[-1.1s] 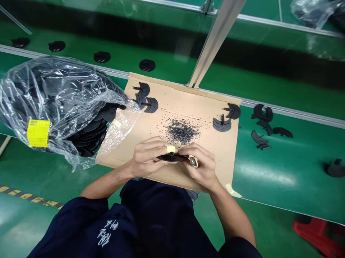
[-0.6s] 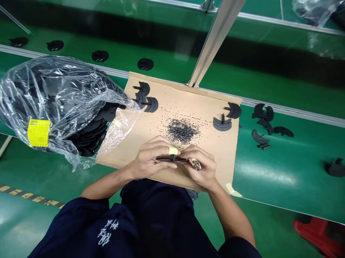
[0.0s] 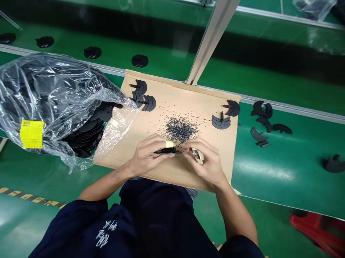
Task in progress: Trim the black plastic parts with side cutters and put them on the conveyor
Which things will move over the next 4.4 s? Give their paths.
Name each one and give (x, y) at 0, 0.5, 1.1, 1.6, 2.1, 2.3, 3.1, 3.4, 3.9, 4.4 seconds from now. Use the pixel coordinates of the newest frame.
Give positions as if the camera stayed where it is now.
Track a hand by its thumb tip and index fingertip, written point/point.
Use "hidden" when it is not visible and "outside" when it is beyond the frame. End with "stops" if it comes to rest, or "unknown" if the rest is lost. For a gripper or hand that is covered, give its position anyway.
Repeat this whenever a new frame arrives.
round black plastic part: (168, 150) (173, 144) (175, 141) (177, 139) (177, 144) (178, 146) (178, 148) (176, 144) (179, 139) (184, 139)
side cutters with yellowish handles: (196, 155) (186, 145) (186, 140) (195, 143) (199, 145) (190, 147) (186, 148) (190, 143) (200, 141) (192, 149)
left hand: (175, 155)/(177, 146) (179, 148)/(179, 141) (179, 143)/(182, 137) (181, 140)/(179, 135) (170, 142)/(180, 139) (173, 144)/(180, 141) (172, 145)/(180, 141) (170, 142)/(179, 138) (172, 139)/(181, 135) (184, 134)/(183, 134)
right hand: (184, 151)/(181, 148) (187, 142)/(183, 143) (197, 138)/(191, 139) (190, 141)/(188, 138) (199, 143)/(191, 142) (193, 143)/(188, 142) (195, 143)/(187, 145) (198, 142)/(191, 143) (196, 141)/(194, 139) (196, 139)/(189, 139)

